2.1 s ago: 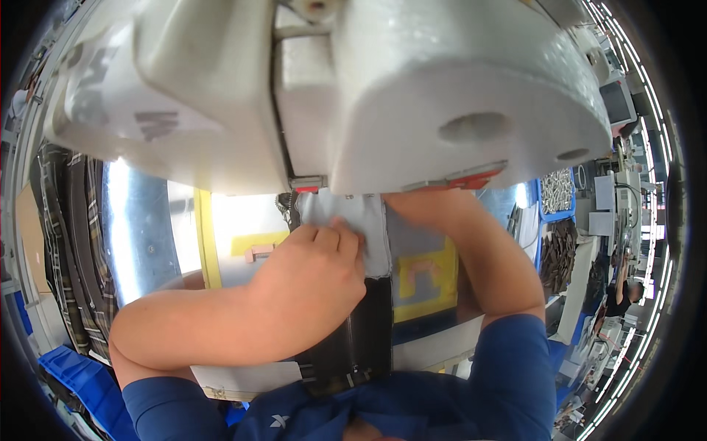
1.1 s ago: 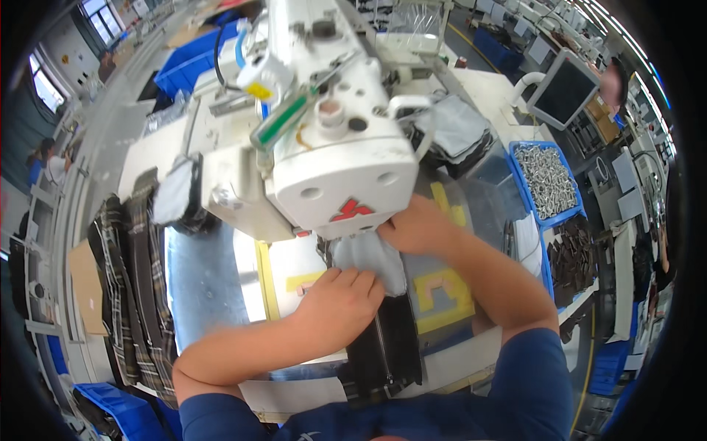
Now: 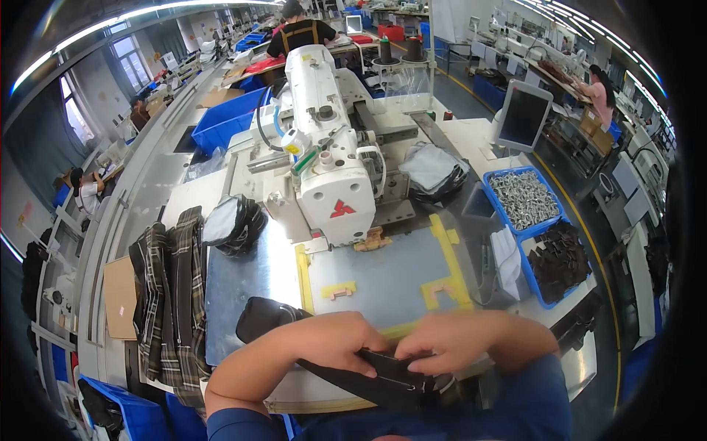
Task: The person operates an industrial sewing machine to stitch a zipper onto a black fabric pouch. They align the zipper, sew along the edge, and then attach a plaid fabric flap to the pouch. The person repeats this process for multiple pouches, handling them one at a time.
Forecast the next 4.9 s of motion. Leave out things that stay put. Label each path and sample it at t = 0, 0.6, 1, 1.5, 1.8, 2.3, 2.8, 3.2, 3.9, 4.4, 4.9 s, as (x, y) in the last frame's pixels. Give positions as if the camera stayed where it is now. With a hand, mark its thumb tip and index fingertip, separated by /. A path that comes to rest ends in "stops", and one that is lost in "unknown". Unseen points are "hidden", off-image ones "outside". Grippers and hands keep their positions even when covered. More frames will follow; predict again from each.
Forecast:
black zippered pouch with plaid backing: (359, 362) (417, 296) (341, 232) (330, 245) (364, 299) (377, 308) (394, 292) stops
left hand: (372, 374)/(384, 353) (390, 305)/(410, 265) (308, 219)/(308, 173) (280, 208)/(281, 161) (354, 254)/(355, 238) (366, 283)/(365, 260) (374, 311)/(380, 295) (381, 326)/(390, 300) (372, 316)/(378, 296) (358, 318)/(358, 302) (365, 322)/(382, 314)
right hand: (412, 370)/(406, 367) (444, 273)/(411, 276) (392, 355)/(372, 323) (375, 359)/(362, 340) (380, 318)/(375, 300) (375, 268)/(367, 253) (405, 315)/(383, 280) (393, 302)/(388, 278) (384, 305)/(379, 281) (379, 300)/(376, 272) (381, 299)/(375, 274)

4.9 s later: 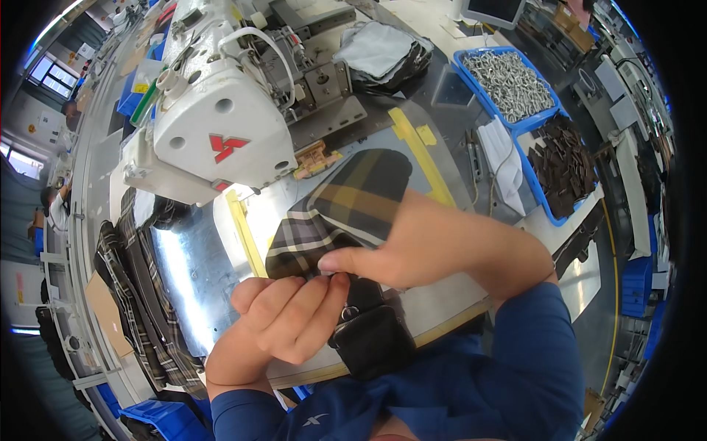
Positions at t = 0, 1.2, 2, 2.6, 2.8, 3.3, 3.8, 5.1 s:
black zippered pouch with plaid backing: (345, 243) (323, 258) (313, 279) (334, 298) (336, 301) (330, 315) (310, 306) (324, 315)
left hand: (321, 290)/(339, 280) (315, 286)/(321, 302) (316, 310)/(329, 322) (318, 311)/(319, 309) (318, 312)/(316, 309) (315, 313)/(311, 308) (285, 344)/(266, 318) (295, 327)/(304, 278)
right hand: (331, 263)/(315, 225) (334, 250)/(317, 154) (353, 281)/(348, 270) (352, 270)/(330, 258) (356, 273)/(326, 264) (350, 311)/(319, 292) (354, 318)/(338, 302) (341, 290)/(330, 282)

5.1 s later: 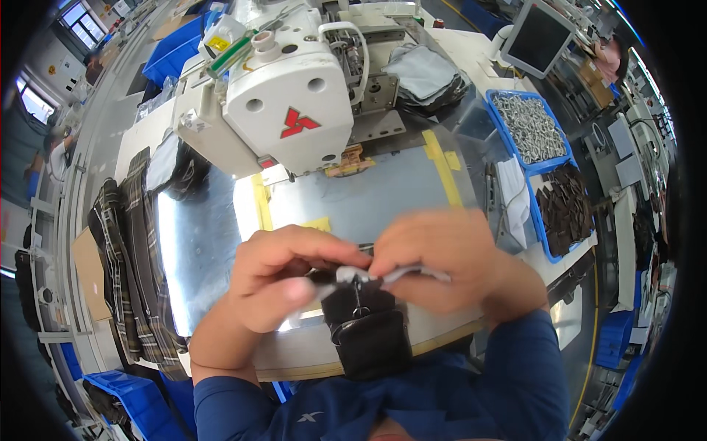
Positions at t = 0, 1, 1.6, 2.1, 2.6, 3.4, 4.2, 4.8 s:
black zippered pouch with plaid backing: (362, 303) (368, 304) (360, 296) (365, 274) (372, 276) (377, 265) stops
left hand: (333, 311)/(347, 266) (364, 289)/(370, 268) (362, 258)/(357, 242) (349, 183)/(348, 178) (356, 232)/(324, 183) (370, 263)/(356, 190) (368, 271)/(356, 198) (367, 270)/(357, 198)
right hand: (378, 281)/(376, 271) (393, 300)/(382, 274) (369, 251)/(369, 230) (362, 186)/(361, 196) (366, 187)/(383, 189) (369, 237)/(366, 201) (367, 224)/(366, 203) (365, 224)/(366, 205)

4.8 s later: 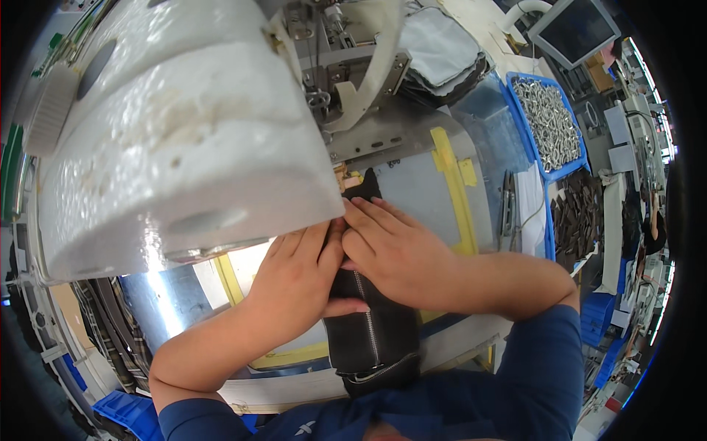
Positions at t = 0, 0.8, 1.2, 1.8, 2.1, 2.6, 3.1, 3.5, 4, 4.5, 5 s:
black zippered pouch with plaid backing: (373, 306) (364, 294) (364, 294) (371, 297) (375, 300) (373, 300) (372, 298) (372, 301) (370, 298) (348, 309) (342, 309)
small dark leather tab: hidden hidden (554, 206) (466, 178) (348, 209) (349, 222) (347, 221) (342, 213) (337, 211) hidden hidden
left hand: (356, 308)/(342, 224) (347, 300)/(335, 213) (346, 298)/(336, 211) (359, 300)/(346, 220) (364, 305)/(354, 241) (367, 304)/(356, 244) (365, 305)/(354, 247) (359, 288)/(338, 223) (350, 294)/(330, 223) (343, 292)/(309, 220) (342, 291)/(308, 232)
right hand: (353, 260)/(354, 233) (572, 173)/(574, 179) (554, 202)/(559, 197) (476, 177)/(473, 160) (353, 201)/(353, 189) (364, 228)/(349, 211) (363, 230)/(349, 211) (363, 228)/(349, 212) (374, 230)/(357, 219) (349, 225)/(334, 214) (345, 231)/(328, 215)

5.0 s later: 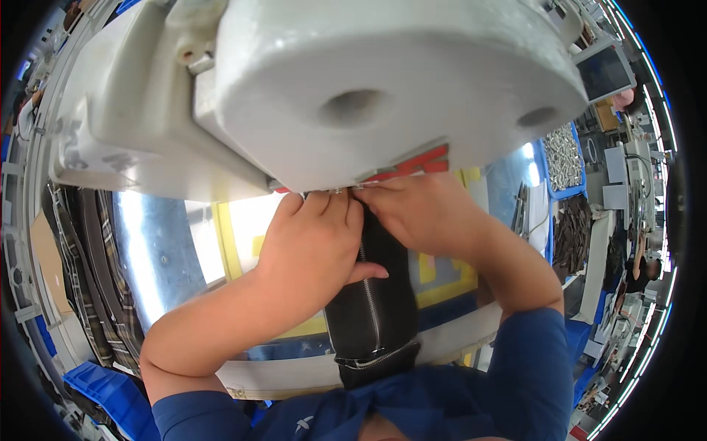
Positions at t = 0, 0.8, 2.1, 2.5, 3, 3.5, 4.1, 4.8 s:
black zippered pouch with plaid backing: (370, 289) (372, 291) (389, 275) (396, 281) stops
silver metal ring: hidden hidden (538, 111) (390, 200) (375, 195) hidden hidden hidden
left hand: (369, 272)/(345, 209) (367, 280)/(344, 199) (370, 266)/(374, 223) (377, 267)/(381, 219) (377, 268)/(376, 209) (383, 273)/(380, 206) (380, 275)/(374, 207) (375, 271)/(371, 208)
right hand: (382, 213)/(366, 195) (379, 217)/(362, 197) (535, 121)/(532, 109) (405, 199)/(399, 190) (398, 205)/(390, 195) (389, 178)/(394, 175) (408, 214)/(392, 184) (405, 211)/(394, 184)

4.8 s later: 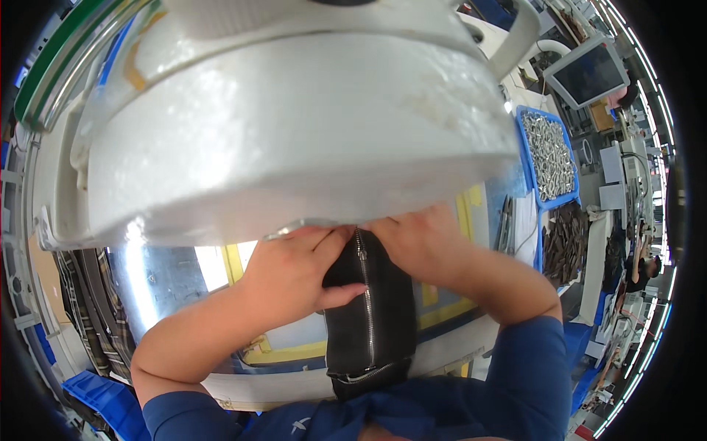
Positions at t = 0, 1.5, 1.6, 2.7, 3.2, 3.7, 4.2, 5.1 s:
black zippered pouch with plaid backing: (371, 300) (345, 302) (345, 302) (349, 308) stops
left hand: (351, 291)/(345, 229) (335, 270)/(317, 216) (337, 269)/(320, 215) (346, 285)/(315, 220) (348, 289)/(317, 210) (343, 285)/(316, 220) (344, 281)/(320, 211) (339, 284)/(310, 205)
right hand: (379, 232)/(368, 205) (351, 235)/(344, 214) (352, 237)/(346, 214) (339, 258)/(341, 207) (339, 258)/(341, 208) (338, 258)/(340, 206) (337, 257)/(339, 205) (344, 269)/(347, 245)

